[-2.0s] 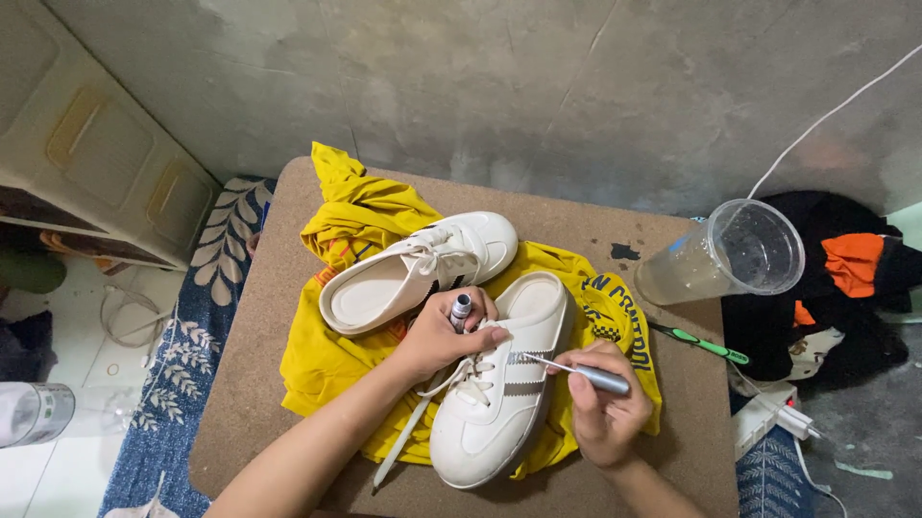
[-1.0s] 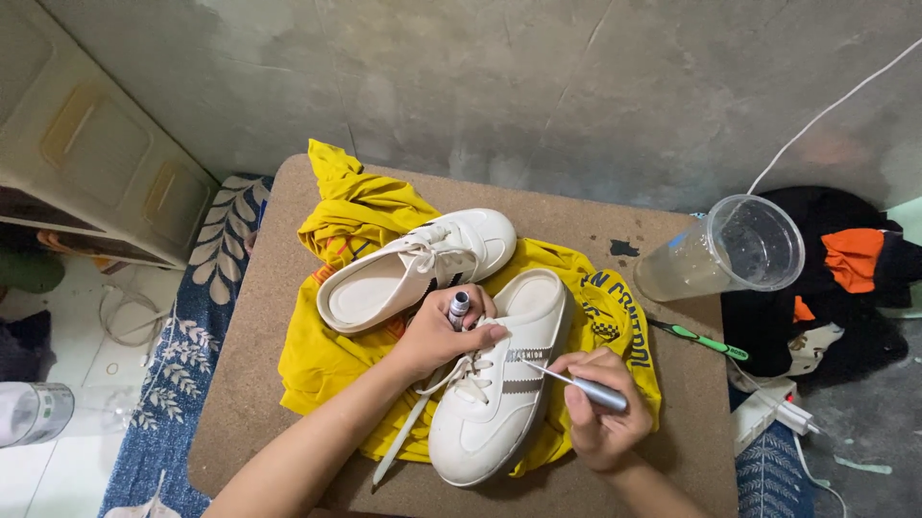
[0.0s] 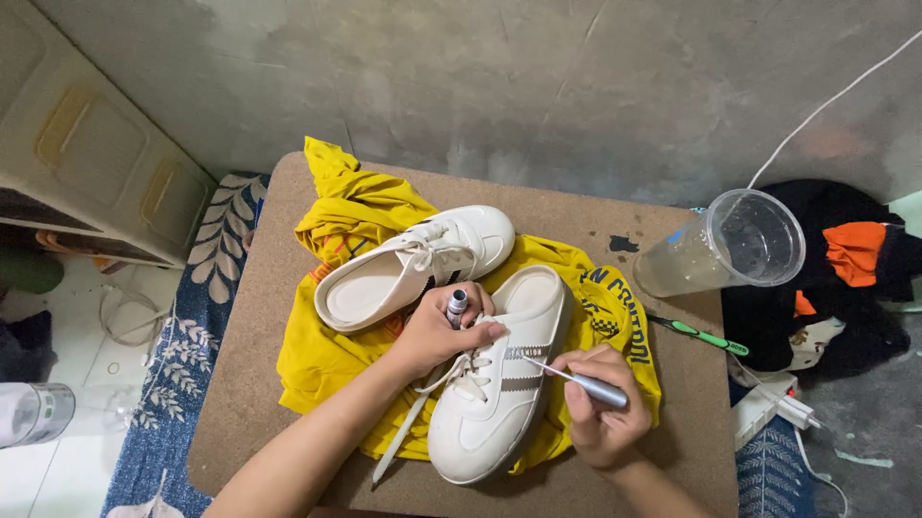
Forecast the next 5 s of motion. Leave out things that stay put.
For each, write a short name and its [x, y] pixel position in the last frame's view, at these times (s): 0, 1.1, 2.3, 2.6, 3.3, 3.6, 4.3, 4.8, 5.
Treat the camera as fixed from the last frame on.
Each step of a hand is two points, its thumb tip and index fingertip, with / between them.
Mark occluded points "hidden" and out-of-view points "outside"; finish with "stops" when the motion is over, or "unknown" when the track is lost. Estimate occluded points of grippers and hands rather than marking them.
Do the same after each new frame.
silver applicator cap with thin brush: [595, 388] [609, 392] [472, 283] [498, 269] [563, 301] [618, 394] [597, 403] [585, 388] [583, 387]
white mule sneaker with grey stripes: [497, 377] [497, 380] [488, 391] [487, 394] [489, 396] [489, 397] [494, 383] [493, 375] [492, 374]
right hand: [573, 383]/[575, 371] [581, 387]/[581, 376] [450, 297]/[484, 297] [469, 276]/[493, 288] [530, 297]/[528, 290] [583, 391]/[579, 372] [575, 398]/[578, 378] [562, 385]/[567, 366] [559, 385]/[564, 366]

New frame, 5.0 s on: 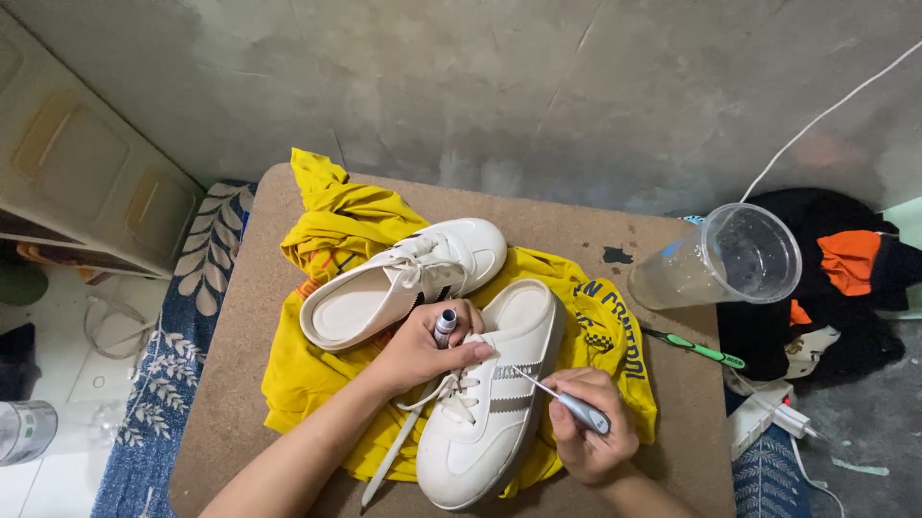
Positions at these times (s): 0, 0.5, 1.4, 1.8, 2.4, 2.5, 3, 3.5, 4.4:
silver applicator cap with thin brush: [581, 410] [583, 411] [505, 303] [452, 320] [491, 298] [494, 297] [606, 355] [593, 389] [586, 385]
left hand: [490, 351]/[448, 343] [490, 351]/[448, 343] [494, 355]/[457, 350] [488, 352]/[472, 343] [493, 361]/[464, 358] [495, 361]/[462, 357] [490, 357]/[444, 349] stops
right hand: [556, 408]/[561, 387] [558, 407]/[564, 391] [475, 307]/[483, 305] [439, 334]/[446, 327] [462, 307]/[464, 304] [465, 305]/[466, 302] [582, 358]/[575, 345] [575, 392]/[568, 380] [563, 386]/[559, 376]

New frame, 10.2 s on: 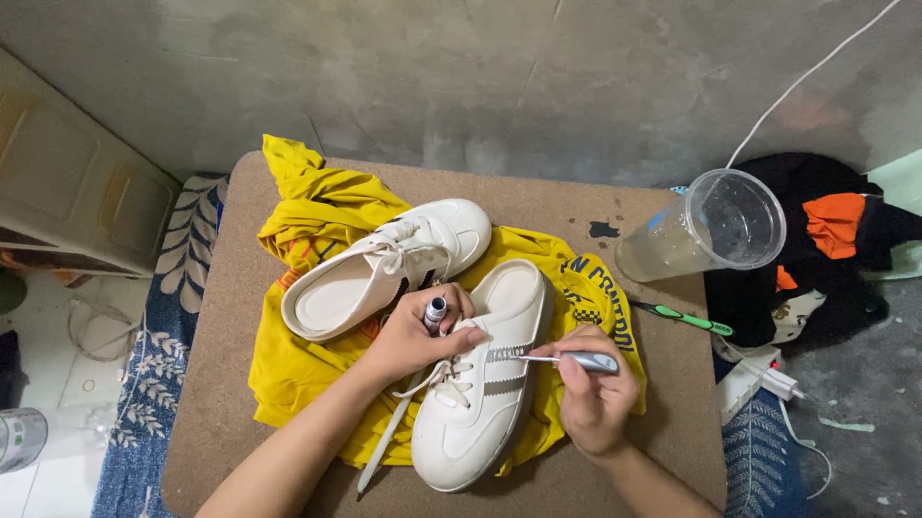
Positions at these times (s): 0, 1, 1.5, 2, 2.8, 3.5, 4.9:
silver applicator cap with thin brush: [585, 360] [607, 356] [594, 342] [587, 348] [597, 348] [604, 350] [595, 344]
right hand: [563, 358]/[557, 352] [587, 361]/[588, 351] [577, 343]/[573, 344] [567, 344]/[570, 352] [572, 345]/[577, 354] [580, 346]/[581, 352] [572, 344]/[573, 348]

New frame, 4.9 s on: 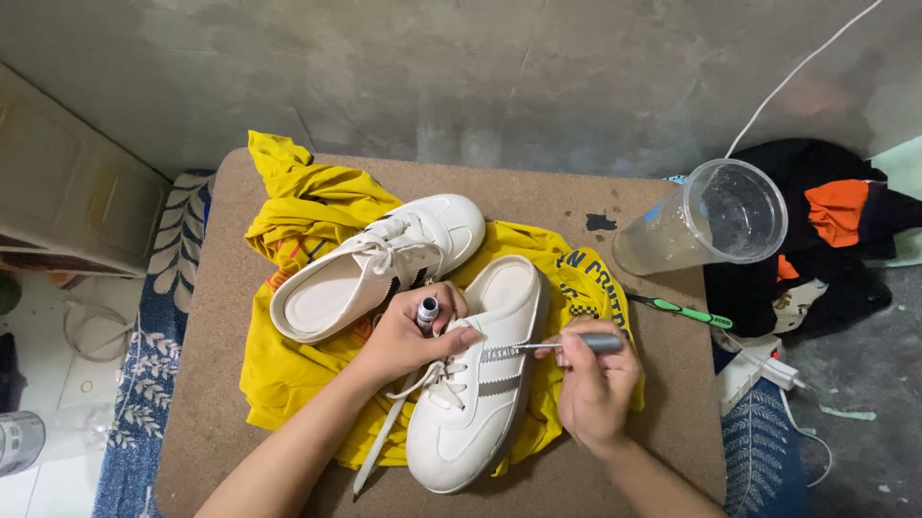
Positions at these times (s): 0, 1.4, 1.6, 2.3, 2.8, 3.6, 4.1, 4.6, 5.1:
silver applicator cap with thin brush: [591, 342] [598, 340] [588, 340] [590, 338] [605, 341] [585, 332] [497, 281] [437, 331] [433, 456]
small silver tube bottle: [426, 312] [426, 312] [426, 313] [426, 314] [427, 313] [419, 306] [430, 316] [419, 344] [436, 413]
white mule sneaker with grey stripes: [475, 377] [474, 376] [474, 376] [475, 377] [475, 377] [470, 378] [473, 385] [463, 404] [465, 442]
left hand: [476, 334]/[432, 329] [477, 332]/[433, 327] [475, 333]/[434, 328] [477, 333]/[434, 328] [476, 333]/[433, 327] [471, 334]/[426, 326] [476, 342]/[437, 337] [468, 352]/[447, 335] [434, 433]/[420, 411]
right hand: [567, 342]/[568, 347] [576, 335]/[575, 338] [565, 338]/[565, 341] [567, 334]/[568, 336] [580, 333]/[582, 339] [559, 336]/[559, 322] [471, 296]/[469, 276] [429, 348]/[418, 327] [430, 473]/[453, 467]

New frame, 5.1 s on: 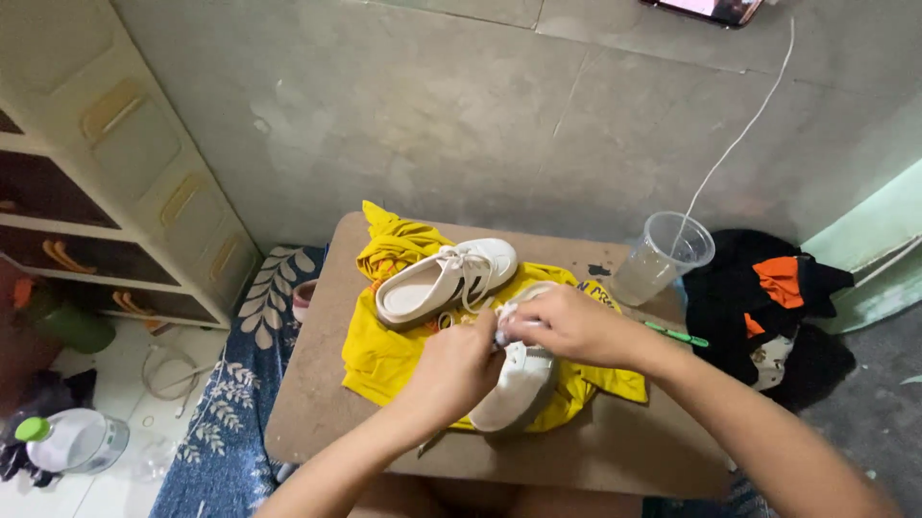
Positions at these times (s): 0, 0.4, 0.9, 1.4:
silver applicator cap with thin brush: [507, 325] [520, 363] [520, 338] [509, 338]
small silver tube bottle: [498, 338] [504, 359] [501, 340] [494, 341]
left hand: [497, 353]/[488, 337] [507, 371]/[497, 347] [499, 347]/[497, 322] [488, 353]/[498, 336]
right hand: [507, 329]/[518, 339] [508, 338]/[538, 366] [514, 309]/[534, 361] [510, 354]/[530, 333]

